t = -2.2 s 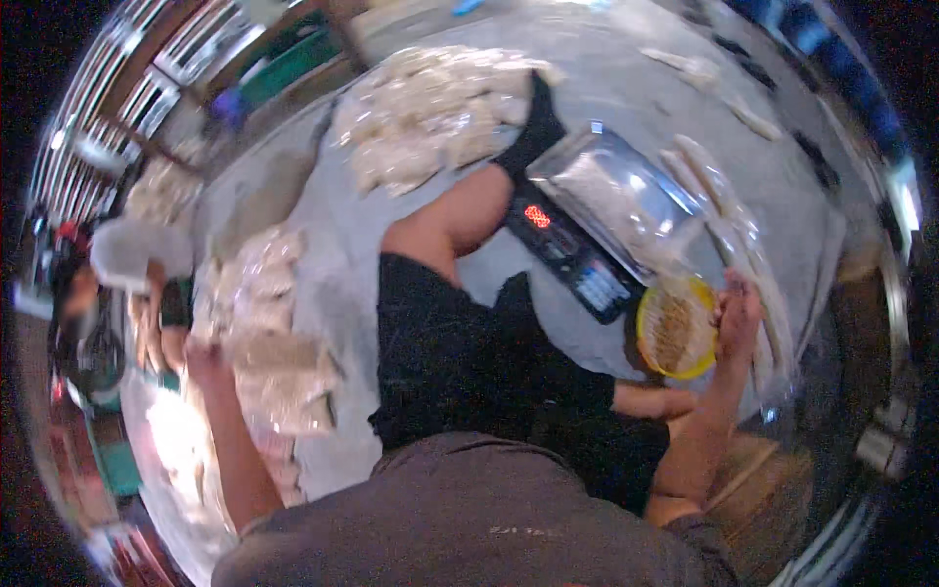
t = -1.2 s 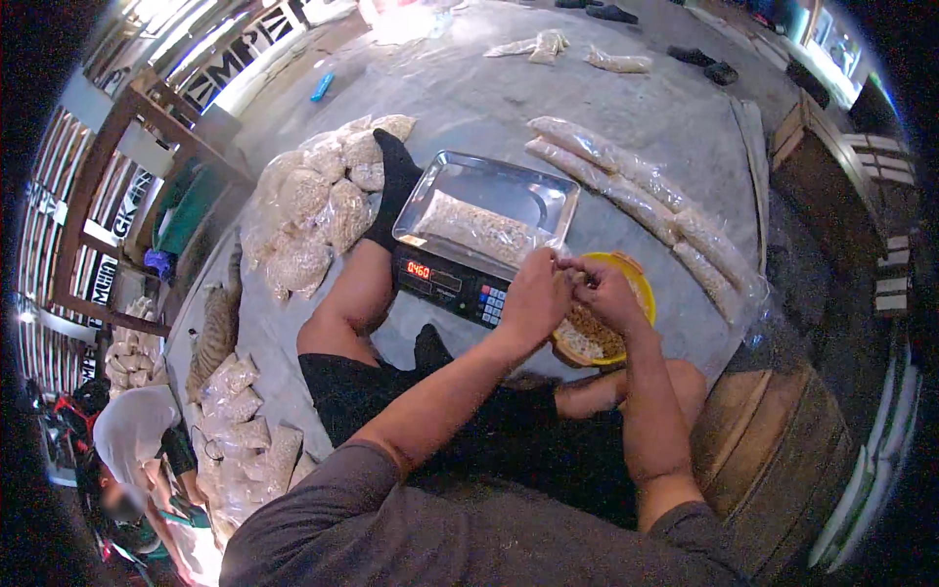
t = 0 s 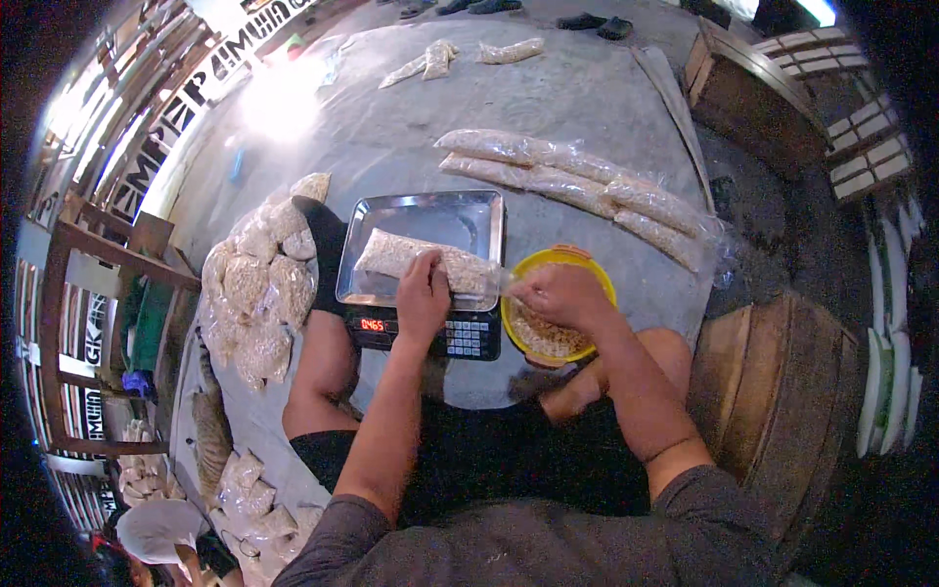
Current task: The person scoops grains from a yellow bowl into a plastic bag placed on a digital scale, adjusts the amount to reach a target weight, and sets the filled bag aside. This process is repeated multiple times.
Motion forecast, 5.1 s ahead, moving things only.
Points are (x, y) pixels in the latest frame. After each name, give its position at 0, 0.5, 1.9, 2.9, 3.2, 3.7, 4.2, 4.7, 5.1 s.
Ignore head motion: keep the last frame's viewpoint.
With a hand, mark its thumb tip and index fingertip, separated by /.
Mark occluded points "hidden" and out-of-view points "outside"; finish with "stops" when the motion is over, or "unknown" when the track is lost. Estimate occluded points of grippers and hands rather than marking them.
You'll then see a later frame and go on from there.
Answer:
clear plastic bag of grains: (428, 261) (424, 264) (336, 321) hidden hidden hidden hidden hidden hidden
clear plastic bag of grains: (499, 145) (499, 145) hidden (495, 146) (501, 144) (539, 166) (418, 261) (427, 258) (427, 256)
left hand: (439, 269)/(437, 257) (491, 433)/(479, 420) (291, 352)/(279, 334) (261, 549)/(252, 549) (290, 481)/(280, 475) (336, 384)/(298, 373) (411, 453)/(398, 439) (544, 337)/(536, 315) (500, 294)/(495, 290)
right hand: (513, 292)/(533, 296) (546, 288)/(556, 288) (568, 252)/(568, 242) (560, 150)/(553, 171) (551, 140)/(555, 151) (514, 110)/(524, 129) (525, 279)/(524, 275) (540, 298)/(541, 286) (513, 280)/(511, 269)

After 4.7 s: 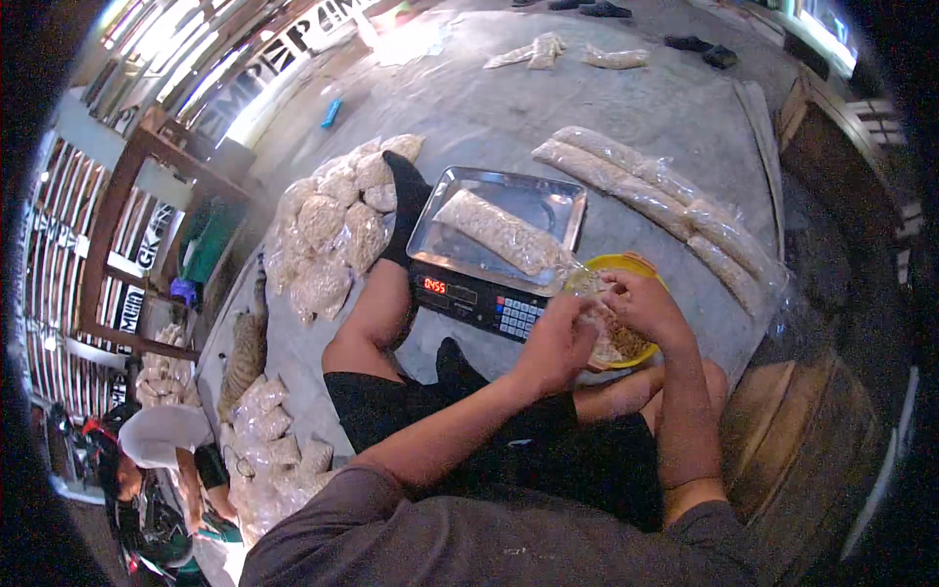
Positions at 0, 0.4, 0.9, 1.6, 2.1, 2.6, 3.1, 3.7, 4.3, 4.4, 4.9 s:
clear plastic bag of grains: (502, 233) (502, 233) (491, 227) (494, 232) (501, 234) (501, 234) (488, 219) (262, 456) hidden hidden hidden
clear plastic bag of grains: (734, 239) (734, 239) (734, 239) (734, 239) (734, 239) (735, 236) (753, 213) (491, 224) stops
left hand: (596, 335)/(593, 312) (564, 285)/(559, 280) (552, 271)/(550, 268) (514, 244)/(513, 241) (500, 376)/(494, 369) (562, 362)/(571, 338) (510, 259)/(515, 253) (205, 432)/(197, 427) (322, 425)/(294, 425) (377, 388)/(348, 377) (571, 260)/(565, 248)
right hand: (601, 297)/(604, 286) (579, 274)/(579, 263) (554, 291)/(552, 280) (543, 280)/(553, 282) (603, 286)/(611, 292) (790, 267)/(779, 272) (768, 176)/(760, 172) (578, 227)/(583, 241) (617, 286)/(617, 265) (622, 276)/(622, 256) (592, 271)/(589, 258)

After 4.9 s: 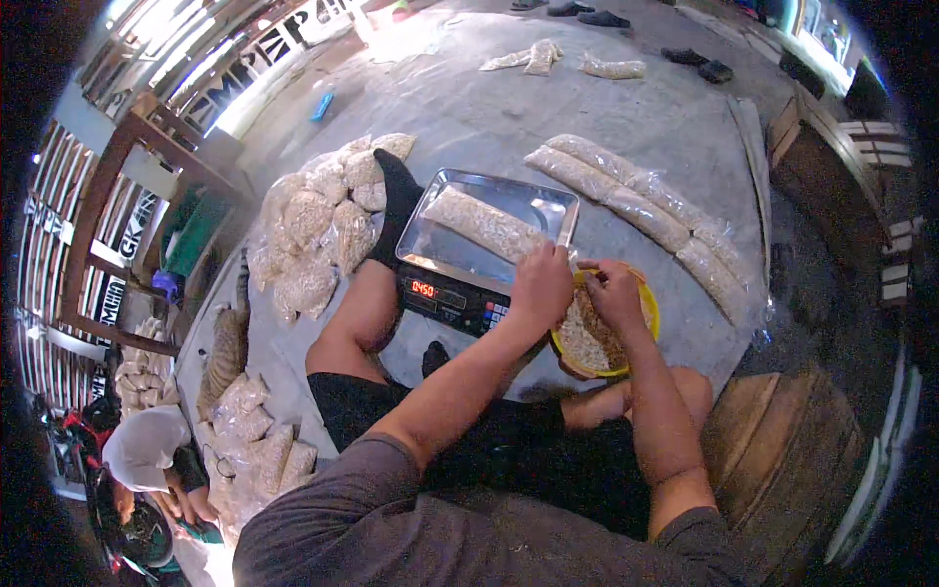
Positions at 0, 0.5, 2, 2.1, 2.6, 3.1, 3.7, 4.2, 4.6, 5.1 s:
clear plastic bag of grains: (484, 225) (486, 228) (280, 463) (307, 467) hidden hidden hidden hidden hidden hidden
clear plastic bag of grains: (648, 217) (648, 217) (492, 224) (481, 229) (481, 229) (478, 233) (480, 235) (479, 236) (484, 235) (473, 238)
left hand: (565, 267)/(560, 255) (561, 366)/(564, 350) (226, 462)/(224, 454) (239, 486)/(238, 490) (466, 376)/(457, 347) (552, 260)/(545, 254) (545, 262)/(543, 260) (508, 251)/(507, 246) (510, 249)/(509, 247) (485, 405)/(486, 385)
right hand: (584, 280)/(582, 266) (672, 234)/(681, 235) (575, 247)/(585, 246) (596, 232)/(600, 220) (613, 272)/(617, 252) (587, 284)/(588, 266) (545, 286)/(547, 279) (528, 287)/(540, 286) (541, 289)/(555, 295) (617, 231)/(629, 242)

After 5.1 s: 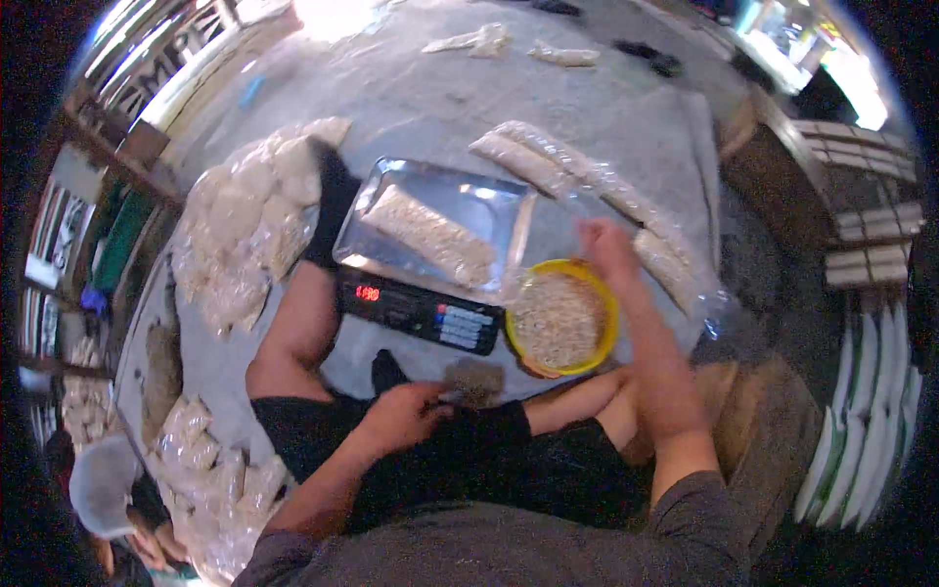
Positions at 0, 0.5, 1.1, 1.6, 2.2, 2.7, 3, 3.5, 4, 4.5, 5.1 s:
clear plastic bag of grains: (428, 235) (428, 235) (356, 265) (203, 458) (242, 465) stops
clear plastic bag of grains: (522, 163) (558, 195) (647, 237) (443, 220) (441, 227) (445, 229) (447, 227) (437, 223) (446, 226) (458, 236) (458, 236)
left hand: (446, 414)/(445, 391) (508, 396)/(518, 363) (332, 262)/(324, 248) (168, 444)/(165, 436) (343, 406)/(308, 390) (525, 283)/(518, 271) (493, 272)/(491, 268) (475, 256)/(473, 243) (469, 243)/(466, 235) (420, 386)/(414, 357) (537, 338)/(550, 304)
right hand: (576, 227)/(587, 238) (626, 238)/(625, 243) (666, 145)/(662, 133) (537, 233)/(536, 237) (551, 305)/(558, 292) (556, 276)/(556, 265) (503, 297)/(500, 274) (488, 283)/(497, 277) (512, 294)/(522, 298) (570, 289)/(578, 292) (567, 295)/(579, 295)

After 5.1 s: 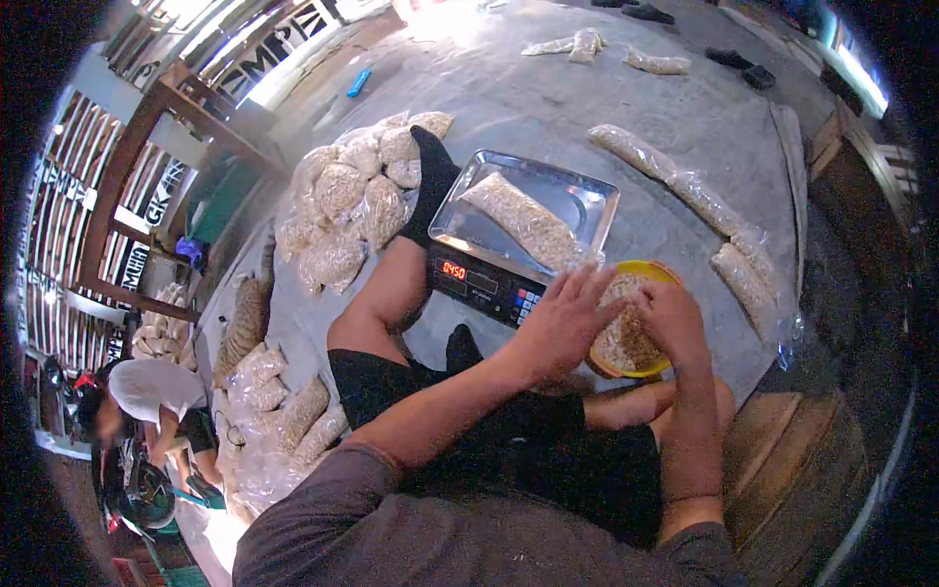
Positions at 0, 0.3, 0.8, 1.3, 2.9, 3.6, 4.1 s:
clear plastic bag of grains: (528, 222) (505, 215) (307, 336) (259, 395) (269, 379) stops
clear plastic bag of grains: (632, 151) (632, 151) (632, 151) (632, 151) (632, 151) (516, 223) (521, 227)
left hand: (597, 329)/(612, 297) (580, 277)/(573, 267) (225, 290)/(230, 283) (234, 441)/(227, 434) (498, 453)/(489, 409) (579, 268)/(580, 266) (584, 273)/(585, 266)
right hand: (633, 291)/(646, 295) (627, 285)/(643, 283) (648, 266)/(652, 269) (611, 267)/(615, 261) (634, 289)/(633, 273) (592, 263)/(594, 250) (582, 283)/(587, 277)

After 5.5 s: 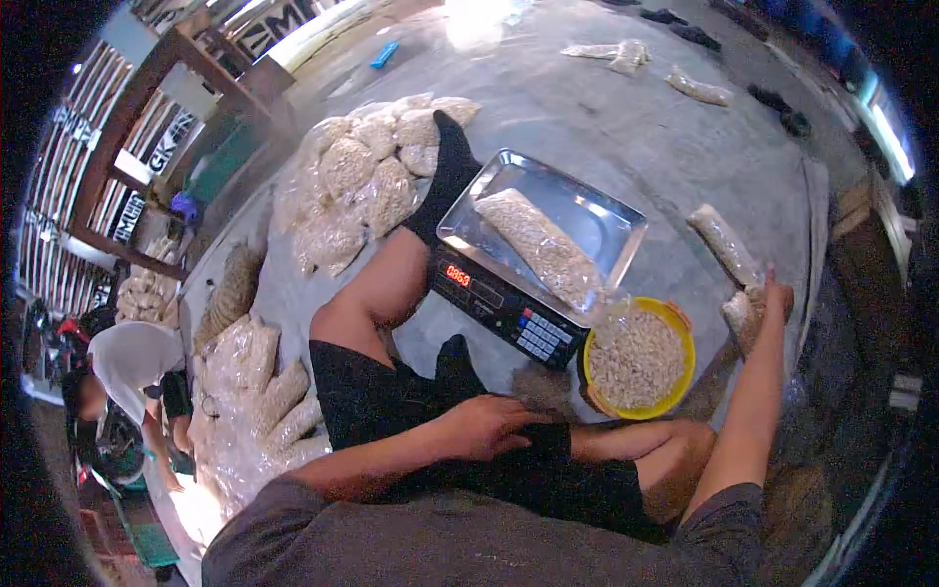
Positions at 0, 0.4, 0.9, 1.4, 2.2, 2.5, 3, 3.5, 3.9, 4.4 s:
clear plastic bag of grains: (538, 247) (542, 236) (367, 279) (266, 364) hidden hidden hidden hidden hidden hidden
clear plastic bag of grains: (726, 245) (757, 260) (611, 242) (527, 225) (545, 233) (550, 232) (542, 230) stops
left hand: (525, 444)/(537, 416) (617, 330)/(633, 296) (251, 273)/(250, 262) (228, 399)/(218, 398) (620, 309)/(621, 284) (582, 300)/(589, 284) (563, 264)/(571, 249) (546, 280)/(551, 259) (459, 420)/(464, 366) (599, 313)/(614, 273)
right hand: (765, 265)/(772, 287) (809, 261)/(809, 271) (720, 226)/(717, 236) (684, 317)/(672, 307) (640, 318)/(643, 302) (592, 317)/(593, 298) (580, 297)/(590, 291) (629, 333)/(639, 346) (662, 329)/(667, 327) (679, 332)/(682, 323)

